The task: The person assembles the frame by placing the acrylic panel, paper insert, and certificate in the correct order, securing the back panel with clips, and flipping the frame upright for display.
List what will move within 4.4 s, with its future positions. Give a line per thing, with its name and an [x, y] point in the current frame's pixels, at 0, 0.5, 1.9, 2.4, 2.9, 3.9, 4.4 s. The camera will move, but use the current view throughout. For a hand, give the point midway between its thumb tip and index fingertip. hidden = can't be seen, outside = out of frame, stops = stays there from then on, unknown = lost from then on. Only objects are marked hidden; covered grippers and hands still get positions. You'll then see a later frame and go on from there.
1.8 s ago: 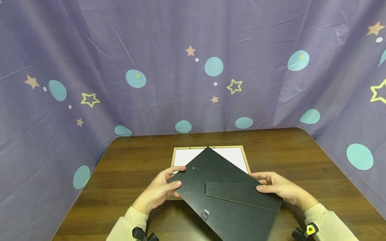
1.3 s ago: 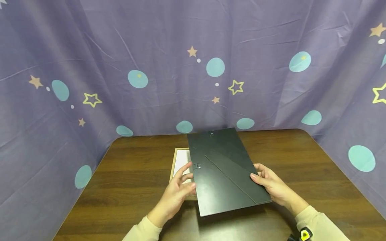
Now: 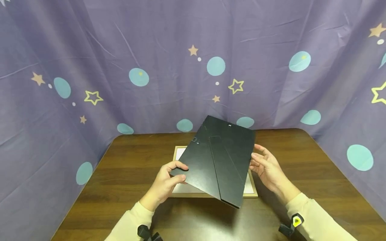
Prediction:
black back panel with stand: [217, 158] [220, 178] [213, 173] [211, 170] [211, 166] [212, 170] [212, 170]
left hand: [183, 174] [175, 176] [179, 174] [178, 170] [177, 170] [178, 174] [178, 171]
right hand: [249, 150] [254, 151] [239, 172] [235, 171] stops

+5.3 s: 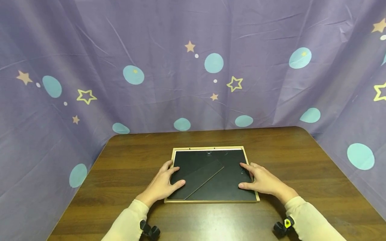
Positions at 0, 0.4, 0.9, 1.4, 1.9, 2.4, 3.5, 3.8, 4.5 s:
black back panel with stand: [210, 174] [211, 174] [211, 174] [211, 174] [211, 173] [210, 173] [210, 173] [213, 181] [215, 189]
wooden picture frame: [210, 173] [210, 173] [210, 173] [210, 173] [210, 173] [210, 173] [210, 173] [213, 181] [215, 190]
left hand: [178, 175] [181, 188] [180, 187] [180, 181] [181, 181] [180, 182] [183, 185] [184, 194] [184, 203]
right hand: [235, 174] [237, 178] [237, 187] [235, 186] [234, 185] unknown

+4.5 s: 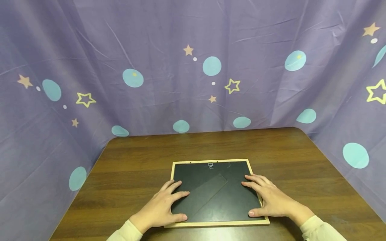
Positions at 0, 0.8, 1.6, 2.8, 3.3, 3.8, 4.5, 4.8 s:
left hand: [184, 204] [180, 194] unknown
right hand: [241, 197] [213, 168] [212, 170] [212, 172] [213, 171] [213, 167] [197, 180] [190, 175]

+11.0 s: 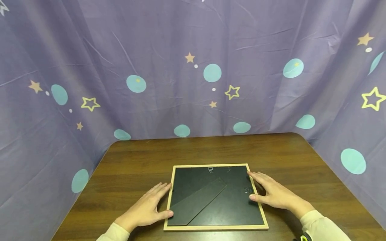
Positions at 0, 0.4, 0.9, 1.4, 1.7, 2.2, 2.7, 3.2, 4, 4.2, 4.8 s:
black back panel with stand: [213, 194] [213, 194] [213, 194] [213, 194] [212, 189] [211, 181] [210, 171] [210, 167] [211, 161] stops
wooden picture frame: [213, 195] [213, 195] [213, 195] [213, 195] [212, 190] [211, 181] [210, 171] [210, 167] [211, 161] stops
left hand: [168, 198] [171, 197] [173, 199] [173, 200] [171, 196] [170, 190] [170, 181] [170, 178] [173, 180] [174, 181] [174, 177]
right hand: [245, 184] [243, 187] [242, 188] [242, 189] [240, 184] [240, 176] [238, 167] [239, 164] [240, 159] stops

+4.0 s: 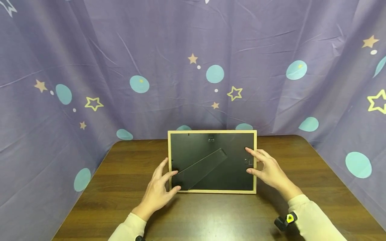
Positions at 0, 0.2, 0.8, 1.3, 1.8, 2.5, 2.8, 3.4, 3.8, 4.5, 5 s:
black back panel with stand: [212, 162] [212, 161] [212, 159] [212, 159] [212, 154] [212, 156] [212, 158] [210, 160] [208, 157] stops
wooden picture frame: [212, 162] [212, 161] [212, 159] [212, 158] [212, 153] [212, 156] [212, 157] [210, 159] [208, 156] stops
left hand: [175, 180] [175, 181] [175, 178] [174, 180] [175, 185] [175, 190] [174, 191] [170, 191] [169, 194] [169, 197] [169, 190]
right hand: [242, 160] [242, 159] [242, 158] [242, 158] [242, 155] [252, 143] [252, 145] [250, 154] [242, 158] [238, 162] [239, 160]

